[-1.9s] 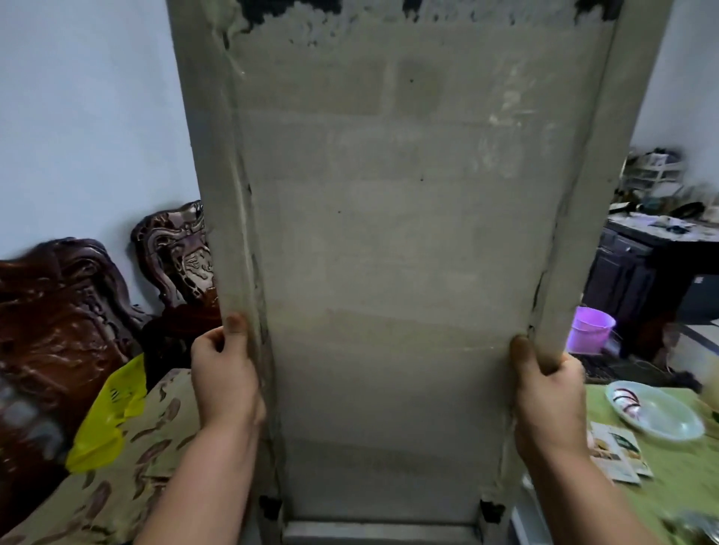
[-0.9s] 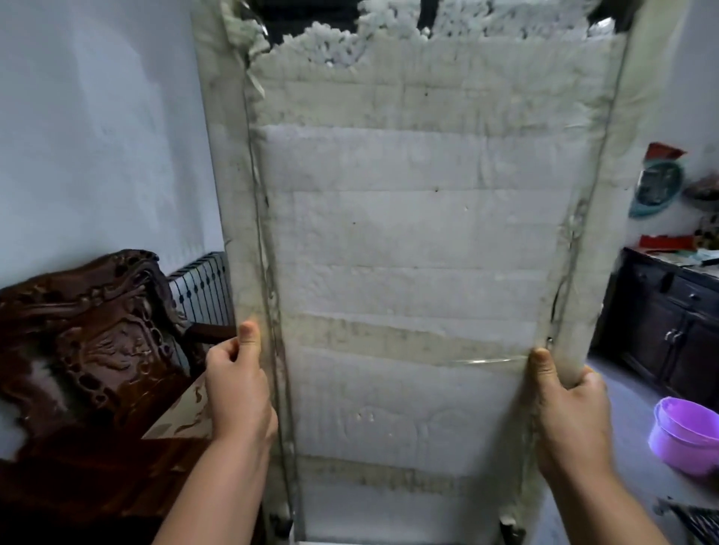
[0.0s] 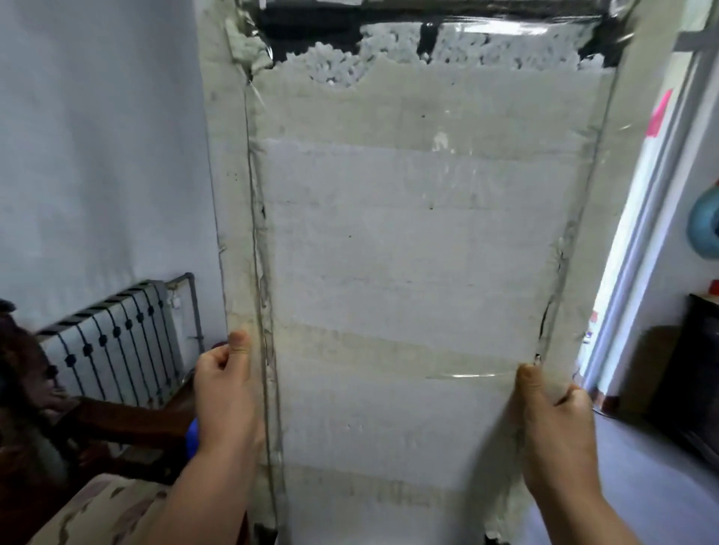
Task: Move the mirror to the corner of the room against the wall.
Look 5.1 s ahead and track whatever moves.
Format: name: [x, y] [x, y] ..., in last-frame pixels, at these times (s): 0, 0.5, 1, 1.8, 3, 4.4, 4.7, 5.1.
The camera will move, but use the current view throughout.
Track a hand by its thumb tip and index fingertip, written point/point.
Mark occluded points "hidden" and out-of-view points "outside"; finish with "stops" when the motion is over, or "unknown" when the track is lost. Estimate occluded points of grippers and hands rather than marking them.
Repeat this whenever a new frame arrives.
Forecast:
tall white-framed mirror: [404, 348] [371, 277] [365, 254] [309, 241] [234, 242] [230, 249] [239, 246] [244, 249]
left hand: [236, 323]/[253, 343] [274, 261]/[276, 286] [295, 241]/[296, 263] [258, 247]/[268, 262] [238, 248]/[237, 263] [260, 241]/[257, 253] [264, 246]/[263, 254] [272, 248]/[270, 258]
right hand: [526, 362]/[526, 377] [444, 280]/[450, 291] [413, 253]/[416, 262] [338, 237]/[339, 243] [234, 235]/[234, 242] [205, 240]/[195, 242] [220, 228]/[203, 242] [219, 238]/[213, 245]

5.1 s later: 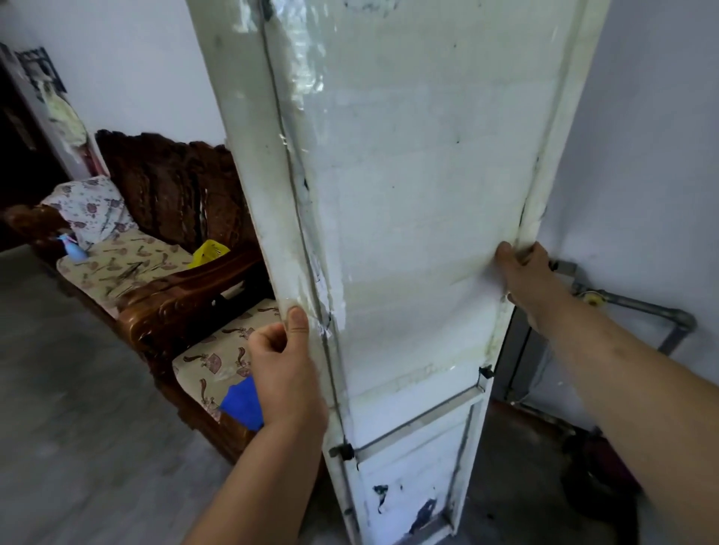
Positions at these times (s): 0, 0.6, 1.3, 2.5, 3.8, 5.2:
tall white-framed mirror: [422, 285] [481, 295] [544, 321] outside outside hidden
left hand: [289, 305]/[292, 321] [371, 329]/[366, 348] [476, 376]/[449, 377] [701, 466]/[641, 485] unknown
right hand: [503, 241]/[509, 251] [558, 228]/[551, 242] [636, 224]/[587, 253] outside unknown

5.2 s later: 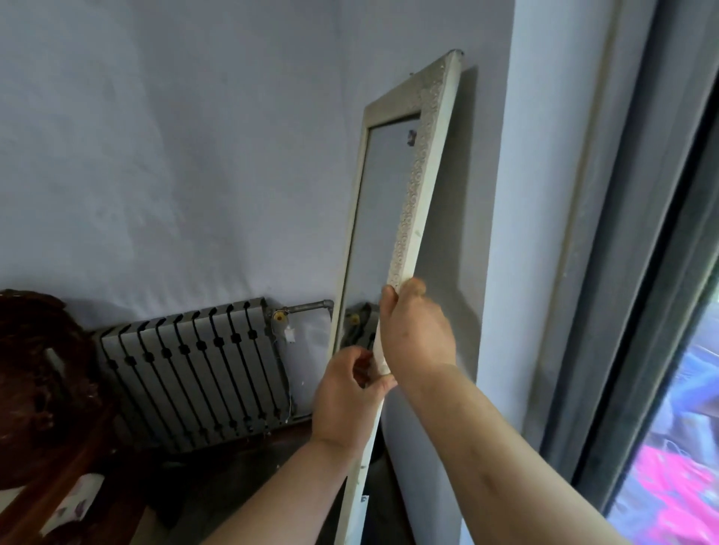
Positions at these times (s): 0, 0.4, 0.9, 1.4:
tall white-framed mirror: [362, 328] [367, 334] [364, 345] [362, 357]
left hand: [401, 370]/[386, 365] [415, 379]/[400, 376] [396, 389]/[385, 373] [349, 402]/[339, 386]
right hand: [391, 284]/[404, 298] [406, 290]/[418, 309] [412, 306]/[424, 317] [413, 324]/[425, 321]

